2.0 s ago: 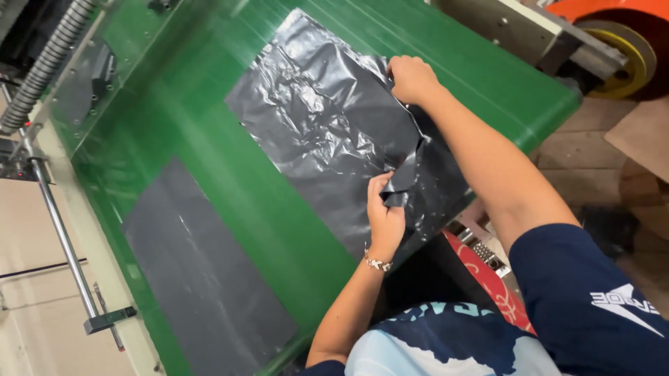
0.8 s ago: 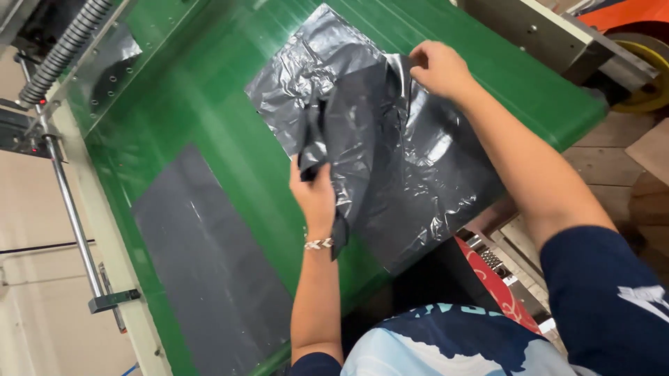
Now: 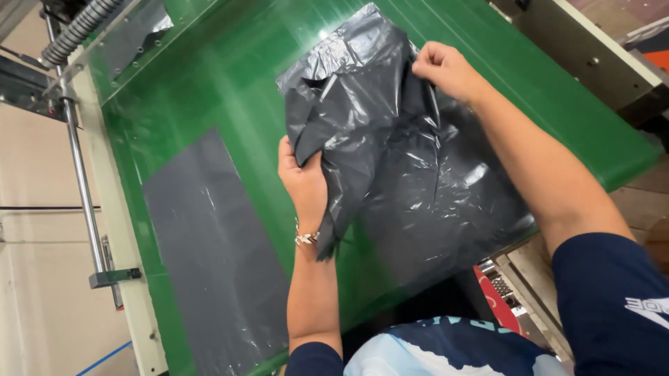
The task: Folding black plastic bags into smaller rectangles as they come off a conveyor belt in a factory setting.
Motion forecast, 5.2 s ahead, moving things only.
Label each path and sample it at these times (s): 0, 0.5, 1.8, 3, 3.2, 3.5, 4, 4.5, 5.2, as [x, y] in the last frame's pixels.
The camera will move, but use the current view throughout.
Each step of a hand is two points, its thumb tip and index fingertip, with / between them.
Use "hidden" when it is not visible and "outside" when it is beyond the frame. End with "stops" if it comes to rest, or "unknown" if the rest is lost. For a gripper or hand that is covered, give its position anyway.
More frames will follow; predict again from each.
black plastic bag: [397, 151] [389, 150] [401, 154] [413, 168] [400, 162] [389, 157] [399, 187] [375, 162] [382, 157]
left hand: [317, 145]/[310, 136] [317, 144]/[307, 133] [464, 213]/[481, 181] [431, 153]/[403, 118] [412, 286]/[407, 215] [373, 240]/[389, 224] [332, 204]/[328, 194] [308, 157]/[299, 165] [319, 163]/[351, 155]
right hand: [417, 67]/[425, 67] [414, 104]/[402, 96] [485, 234]/[513, 212] [505, 188]/[521, 149] [509, 166]/[516, 124] [520, 150]/[508, 129] [467, 127]/[461, 114] [416, 113]/[426, 93] [399, 104]/[402, 97]

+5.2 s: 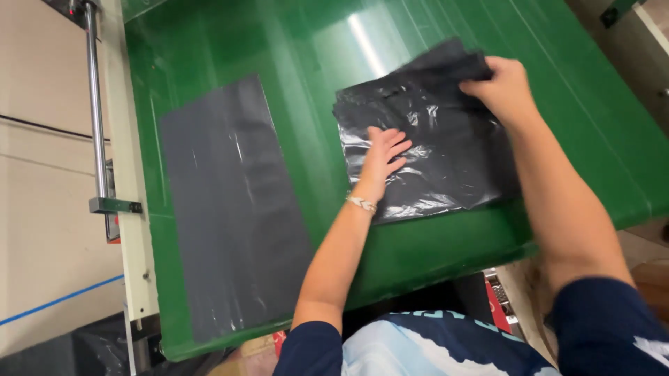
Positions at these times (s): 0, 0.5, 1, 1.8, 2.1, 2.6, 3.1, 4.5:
black plastic bag: [434, 141] [429, 174] [423, 183] [460, 172] [470, 171] [448, 198] [425, 227] [481, 197]
black plastic bag: [235, 209] [235, 209] [235, 209] [235, 209] [235, 209] [235, 209] [245, 237] outside
left hand: [373, 130]/[400, 132] [357, 177]/[337, 159] [407, 198]/[382, 163] [416, 148]/[423, 172] [428, 157]/[412, 159] [301, 333]/[274, 293] [251, 339]/[233, 322] outside
right hand: [465, 91]/[471, 85] [521, 179]/[491, 168] [444, 174]/[457, 133] [480, 201]/[477, 209] [493, 198]/[502, 191] unknown

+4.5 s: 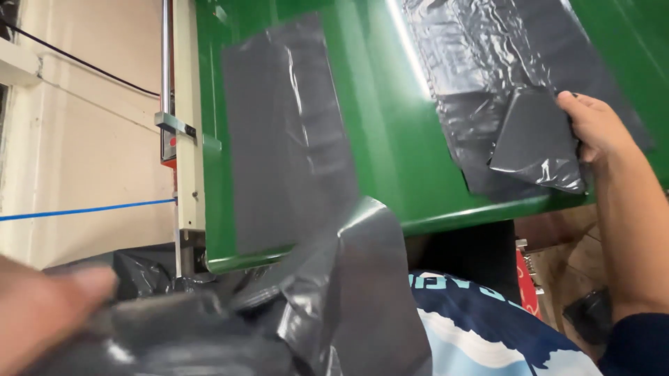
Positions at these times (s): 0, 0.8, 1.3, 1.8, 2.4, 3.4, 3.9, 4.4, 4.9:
black plastic bag: [303, 308] [348, 17] [367, 33] [392, 55] [386, 158] [366, 122] [366, 128] [373, 136] [365, 162]
left hand: [101, 349]/[78, 313] outside unknown
right hand: [560, 93]/[559, 110] outside unknown

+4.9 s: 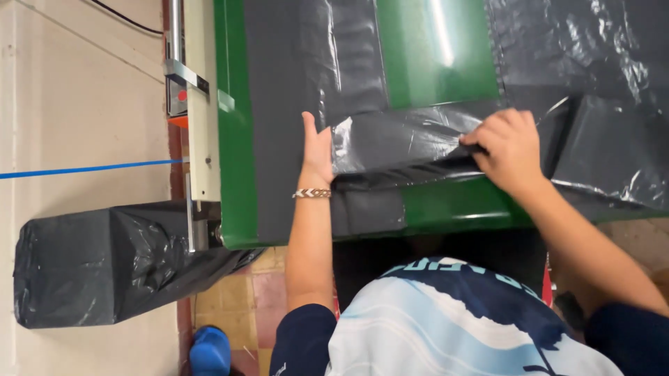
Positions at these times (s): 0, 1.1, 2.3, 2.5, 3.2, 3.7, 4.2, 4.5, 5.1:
black plastic bag: [413, 144] [469, 152] [455, 153] stops
black plastic bag: [308, 94] [308, 94] [320, 122] [315, 128] [333, 96] [338, 90] [339, 93] [323, 125] [330, 146]
left hand: [308, 111]/[354, 110] [433, 127]/[434, 144] [302, 226]/[293, 204] [258, 230]/[263, 218] [243, 59]/[238, 72] [253, 60]/[248, 56] [244, 62]/[292, 74] [240, 110]/[242, 107] [316, 180]/[311, 186]
right hand: [471, 141]/[469, 139] [477, 182]/[468, 185] [390, 182]/[382, 173] [393, 195]/[379, 188] [376, 39]/[379, 36] [363, 36]/[373, 4] [357, 53]/[361, 43] [377, 139]/[374, 135] [321, 201]/[317, 189]

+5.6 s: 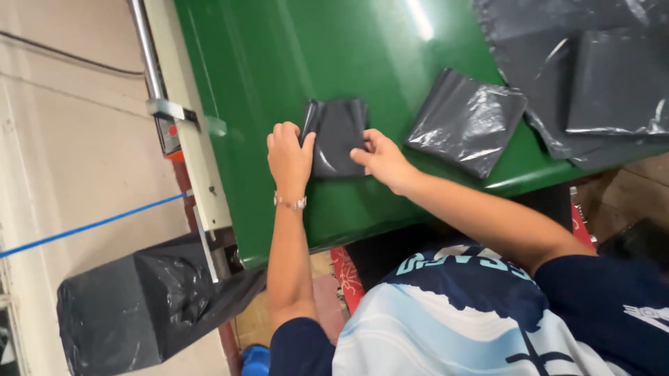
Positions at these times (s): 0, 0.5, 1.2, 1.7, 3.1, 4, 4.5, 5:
black plastic bag: [619, 81] [619, 81] [619, 81] [603, 97] [469, 124] outside outside hidden
black plastic bag: [467, 122] [482, 140] [481, 135] [469, 134] [472, 125] outside outside hidden
black plastic bag: [337, 138] [484, 110] [487, 121] [473, 125] [475, 114] outside outside hidden
black plastic bag: [549, 42] [549, 42] [549, 42] [549, 42] [549, 42] [549, 42] [549, 42] [573, 28]
left hand: [314, 137]/[297, 138] [454, 102]/[432, 100] [469, 113]/[434, 105] [453, 108]/[425, 105] [453, 103]/[425, 91] [583, 174]/[602, 143] [565, 187]/[573, 144] [566, 144]/[566, 141]
right hand: [354, 152]/[354, 137] [502, 119]/[543, 66] [502, 132]/[538, 92] [638, 97]/outside [487, 155]/[510, 140] outside outside outside

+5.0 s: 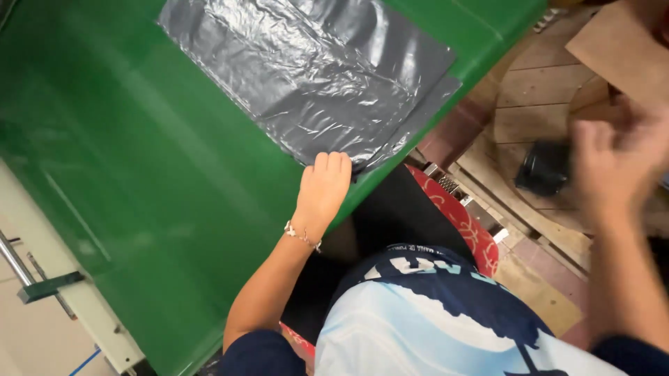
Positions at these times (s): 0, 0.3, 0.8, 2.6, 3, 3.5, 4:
black plastic bag: [311, 68] [311, 78] [397, 145] [211, 285] [240, 240] [249, 150] [252, 150]
left hand: [340, 166]/[339, 163] [360, 209]/[346, 166] [392, 219]/[394, 228] outside/[73, 338] [221, 307]/[224, 298] [178, 185]/[182, 203] [277, 172]/[242, 146]
right hand: [587, 124]/[637, 107] [438, 119]/[437, 125] [518, 150]/[523, 150] [379, 268]/[336, 249] [339, 220]/[325, 218] [243, 67]/[251, 64] [248, 84]/[243, 52]

